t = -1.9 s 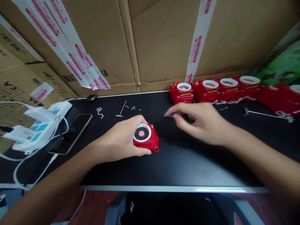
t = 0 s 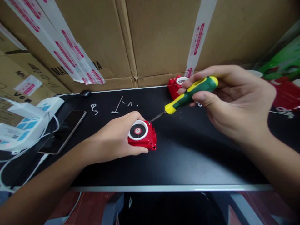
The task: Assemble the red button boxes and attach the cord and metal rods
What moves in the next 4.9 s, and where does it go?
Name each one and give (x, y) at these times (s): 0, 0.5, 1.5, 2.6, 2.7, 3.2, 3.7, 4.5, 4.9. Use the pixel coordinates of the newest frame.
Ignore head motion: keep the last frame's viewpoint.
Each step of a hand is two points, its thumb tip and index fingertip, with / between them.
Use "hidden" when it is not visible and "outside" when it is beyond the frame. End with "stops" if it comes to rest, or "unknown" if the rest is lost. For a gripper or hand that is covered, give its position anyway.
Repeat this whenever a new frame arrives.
green and yellow screwdriver: (182, 100) (174, 98) (152, 90) (147, 96) (147, 97) (155, 97) (155, 92) (152, 94) (150, 94)
left hand: (147, 151)/(143, 128) (147, 151)/(143, 130) (147, 151)/(144, 129) (147, 150)/(146, 125) (147, 149)/(145, 124) (148, 149)/(145, 124) (149, 149)/(145, 125) (148, 148)/(143, 121) (148, 148)/(143, 122)
right hand: (188, 97)/(196, 76) (182, 93)/(178, 69) (145, 84)/(148, 84) (133, 90)/(148, 85) (126, 84)/(153, 83) (145, 86)/(152, 86) (167, 79)/(142, 84) unknown

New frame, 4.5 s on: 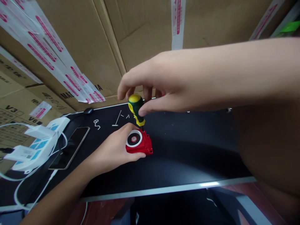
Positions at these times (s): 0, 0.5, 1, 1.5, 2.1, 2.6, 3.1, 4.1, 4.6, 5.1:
red button box with white ring: (138, 143) (138, 143) (137, 142) (136, 141) (137, 141) (136, 140) (137, 139) (136, 137) (136, 137) (134, 138)
green and yellow screwdriver: (136, 113) (135, 113) (137, 111) (140, 113) (140, 111) (139, 111) (140, 111) (138, 106) (139, 108) (157, 105)
left hand: (145, 154)/(140, 131) (145, 154)/(140, 132) (145, 154)/(140, 131) (142, 154)/(139, 128) (142, 151)/(140, 131) (141, 151)/(141, 131) (140, 151)/(142, 128) (142, 147)/(141, 127) (142, 147)/(140, 127) (118, 113)/(120, 114)

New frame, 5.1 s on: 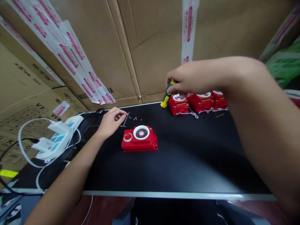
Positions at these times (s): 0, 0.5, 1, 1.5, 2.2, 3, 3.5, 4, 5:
red button box with white ring: (140, 139) (140, 139) (140, 139) (140, 139) (140, 139) (142, 131) (141, 130) (139, 130) (140, 133)
green and yellow screwdriver: (163, 110) (175, 109) (178, 127) stops
small silver screw: (130, 117) (134, 124) (139, 131) (144, 138) hidden hidden hidden hidden hidden
left hand: (126, 115)/(128, 116) (134, 121)/(135, 119) (129, 119)/(131, 114) (143, 139)/(140, 139) (140, 144)/(140, 123) (144, 140)/(142, 124) (143, 138)/(140, 124) (143, 135)/(139, 119) (142, 138)/(144, 121)

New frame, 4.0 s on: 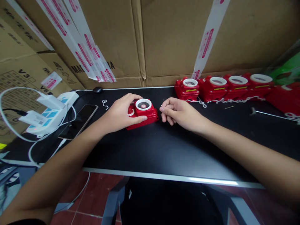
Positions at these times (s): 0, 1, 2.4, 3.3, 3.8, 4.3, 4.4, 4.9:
red button box with white ring: (142, 113) (144, 116) (146, 117) (143, 116) (143, 113) (148, 118) stops
green and yellow screwdriver: (181, 115) (181, 115) (181, 115) (182, 115) (184, 87) (187, 89) (182, 93) (181, 95)
small silver screw: hidden hidden (154, 118) (159, 122) stops
left hand: (147, 118)/(144, 101) (146, 122)/(151, 103) (153, 125)/(150, 108) (147, 128)/(146, 100) (143, 121)/(143, 97) (149, 127)/(150, 104) stops
right hand: (160, 108)/(162, 110) (165, 112)/(166, 113) (158, 120)/(158, 121) (178, 117)/(180, 113) (178, 90)/(187, 80) (191, 72)/(186, 75) (184, 79)/(181, 79) (178, 87)/(178, 83)

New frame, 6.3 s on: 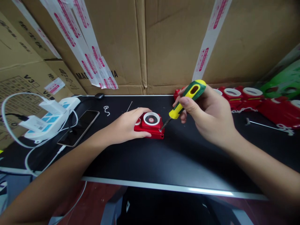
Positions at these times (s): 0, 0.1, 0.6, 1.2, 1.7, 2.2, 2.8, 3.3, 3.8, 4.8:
green and yellow screwdriver: (181, 105) (180, 107) (175, 108) (179, 106) (186, 98) (178, 106) (176, 108) (182, 107) (177, 111) (184, 109)
left hand: (151, 136)/(153, 114) (151, 136)/(153, 114) (148, 135)/(153, 110) (153, 138)/(154, 112) (153, 139)/(154, 115) (153, 140)/(153, 120) (152, 141)/(152, 120) (153, 140)/(153, 120) (154, 141)/(153, 120) (153, 140)/(154, 115)
right hand: (178, 100)/(181, 97) (177, 103)/(178, 97) (168, 121)/(164, 108) (168, 121)/(168, 109) (177, 106)/(174, 98) (172, 114)/(168, 105) (171, 118)/(165, 110) (178, 116)/(166, 113) (169, 131)/(171, 116) (176, 128)/(166, 118)

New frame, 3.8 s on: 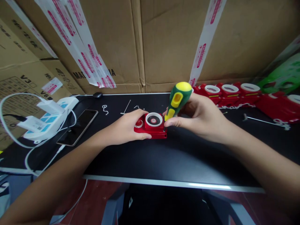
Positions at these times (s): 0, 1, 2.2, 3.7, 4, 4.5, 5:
green and yellow screwdriver: (173, 108) (180, 107) (183, 107) (183, 107) (181, 108) (179, 111) (176, 111)
right hand: (166, 129)/(168, 114) (173, 125)/(163, 116) (173, 127)/(166, 110) (174, 121)/(173, 111) (177, 123)/(169, 109) (173, 130)/(169, 110) (169, 130)/(169, 110)

